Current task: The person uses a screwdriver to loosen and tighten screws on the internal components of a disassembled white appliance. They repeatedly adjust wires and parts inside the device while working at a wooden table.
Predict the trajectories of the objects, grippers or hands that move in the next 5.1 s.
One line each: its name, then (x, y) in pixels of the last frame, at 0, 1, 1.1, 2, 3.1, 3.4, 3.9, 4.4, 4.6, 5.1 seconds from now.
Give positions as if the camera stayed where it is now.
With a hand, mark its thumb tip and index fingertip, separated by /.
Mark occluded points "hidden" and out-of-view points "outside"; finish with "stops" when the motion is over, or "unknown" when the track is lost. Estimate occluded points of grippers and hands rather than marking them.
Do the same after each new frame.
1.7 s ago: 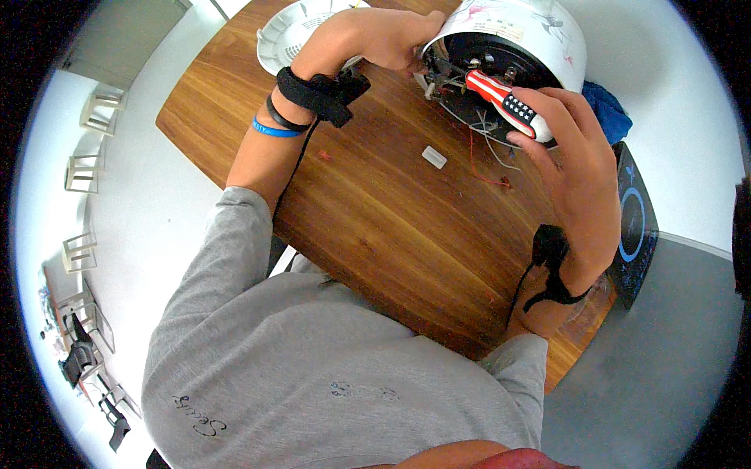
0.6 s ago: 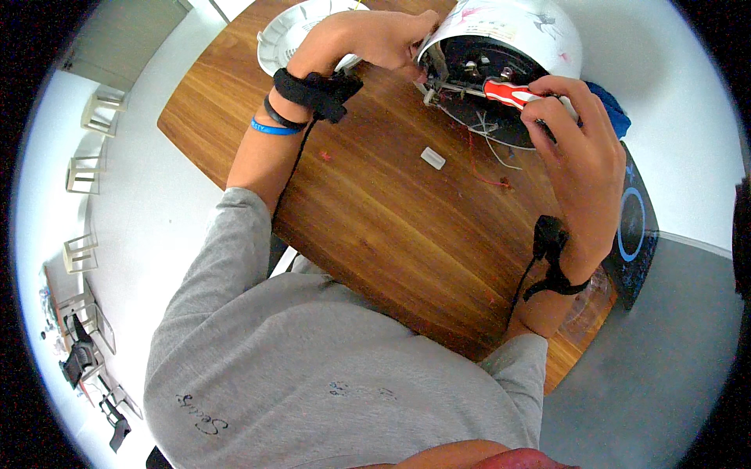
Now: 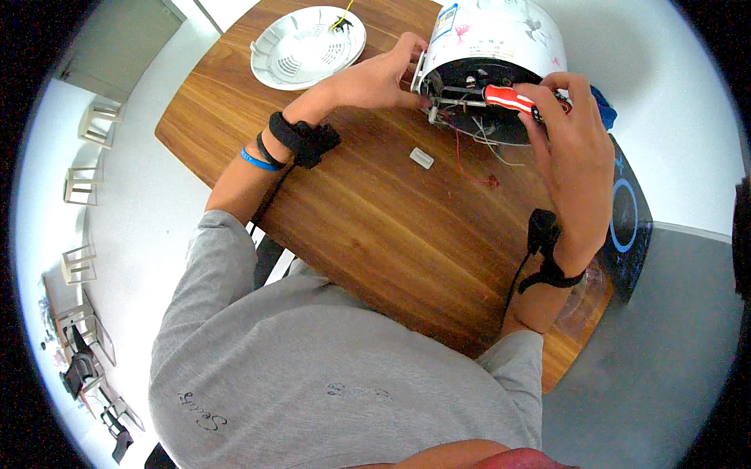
stars-and-stripes screwdriver: (507, 98) (494, 95) (494, 95) (497, 98) (495, 102) (492, 97) stops
left hand: (428, 103)/(431, 55) (421, 92)/(421, 45) (431, 82)/(432, 39) (429, 71)/(424, 39) (424, 66)/(425, 36) (425, 69)/(432, 38) (411, 81)/(415, 44) (411, 79)/(416, 44) (410, 78)/(417, 44) (414, 87)/(418, 45)
right hand: (535, 114)/(529, 90) (523, 117)/(520, 104) (524, 117)/(521, 105) (520, 116)/(522, 94) (518, 127)/(518, 104) (521, 122)/(519, 88) (515, 121)/(525, 94) (528, 119)/(520, 95) (538, 129)/(525, 91) (518, 122)/(518, 92)

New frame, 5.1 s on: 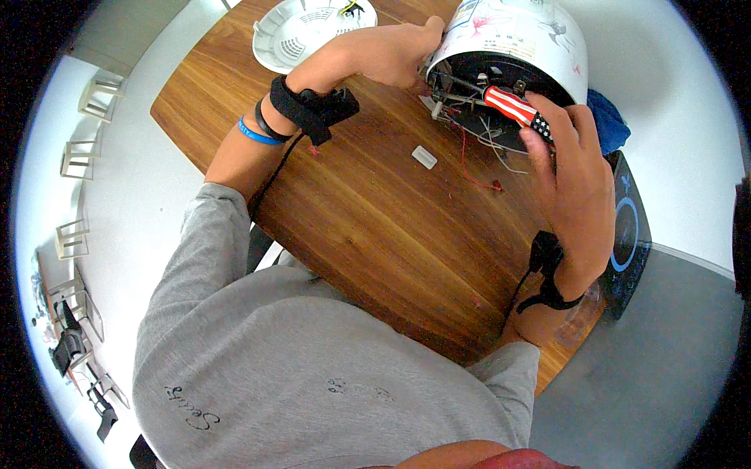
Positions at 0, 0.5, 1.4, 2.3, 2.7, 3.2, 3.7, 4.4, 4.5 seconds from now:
stars-and-stripes screwdriver: (503, 103) (503, 105) (499, 108) (506, 111) (504, 110) (502, 110) (510, 142) (479, 161) (480, 160)
left hand: (423, 82)/(432, 38) (424, 80)/(431, 37) (421, 81)/(430, 37) (419, 89)/(436, 42) (422, 82)/(440, 43) (426, 86)/(449, 43) (416, 87)/(426, 49) (424, 86)/(435, 48) (422, 89)/(434, 55)
right hand: (530, 132)/(534, 101) (538, 142)/(528, 116) (538, 147)/(521, 115) (523, 146)/(523, 129) (529, 145)/(530, 136) (525, 144)/(528, 137) (531, 175)/(536, 165) (497, 184)/(493, 176) (494, 176)/(489, 169)

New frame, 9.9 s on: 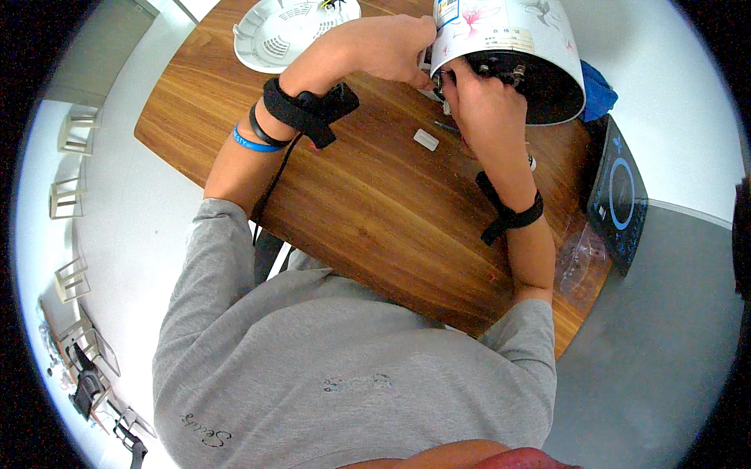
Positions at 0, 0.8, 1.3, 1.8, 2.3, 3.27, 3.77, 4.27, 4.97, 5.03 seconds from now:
white floral rice cooker: (508, 52) (509, 52) (509, 51) (508, 52) (506, 52) (489, 68) (502, 72) (508, 67) stops
left hand: (427, 82)/(422, 45) (427, 82)/(424, 44) (429, 83)/(425, 43) (428, 85)/(422, 43) (427, 76)/(423, 42) (428, 84)/(423, 52) (431, 95)/(427, 48) (429, 85)/(435, 47) (454, 120)/(435, 46) (456, 117)/(435, 44)
right hand: (446, 81)/(451, 71) (447, 81)/(453, 72) (446, 81)/(451, 73) (449, 83)/(456, 73) (446, 94)/(456, 88) (588, 240)/(594, 241) (554, 211)/(562, 194) (507, 162)/(510, 127) (499, 145)/(500, 115) (499, 148)/(502, 117)

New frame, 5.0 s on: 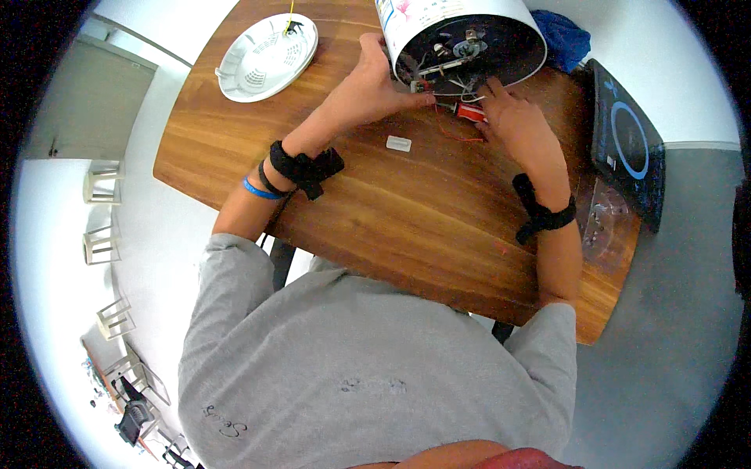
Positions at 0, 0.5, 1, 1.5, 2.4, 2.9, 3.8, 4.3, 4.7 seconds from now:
white floral rice cooker: (461, 35) (447, 36) (436, 33) (437, 35) (442, 34) (445, 31) stops
stars-and-stripes screwdriver: (471, 113) (474, 104) (444, 77) (444, 68) (449, 71) (452, 74) (446, 70) stops
left hand: (429, 98)/(389, 37) (396, 77)/(372, 28) (357, 74)/(380, 41) (361, 78)/(385, 51) (373, 78)/(394, 47) (381, 76)/(411, 17) (384, 78)/(403, 27) stops
right hand: (487, 121)/(481, 89) (487, 114)/(490, 89) (451, 82)/(458, 62) (450, 78)/(458, 56) (457, 80)/(463, 55) (459, 84)/(470, 64) (458, 81)/(470, 66) (453, 82)/(460, 56) (455, 81)/(461, 60)

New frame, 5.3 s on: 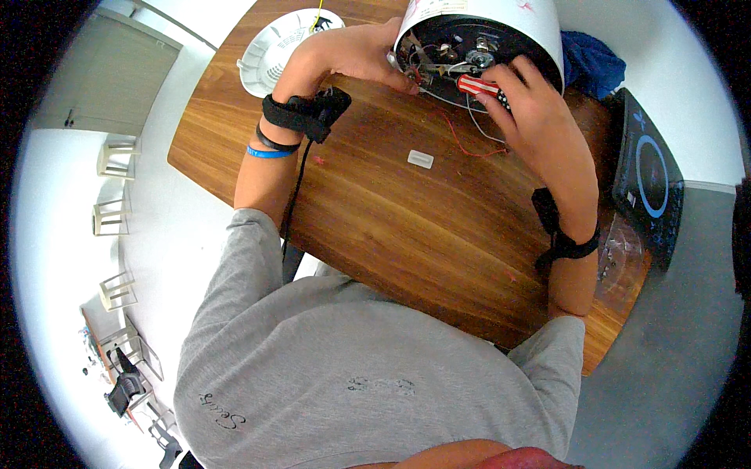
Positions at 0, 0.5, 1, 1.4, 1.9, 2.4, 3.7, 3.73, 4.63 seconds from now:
right hand: (480, 98)/(491, 79) (480, 98)/(502, 73) (495, 99)/(480, 82) (501, 97)/(488, 69) (499, 100)/(477, 74) (499, 121)/(480, 90) (498, 113)/(482, 91) (497, 114)/(482, 90) (496, 105)/(478, 82)

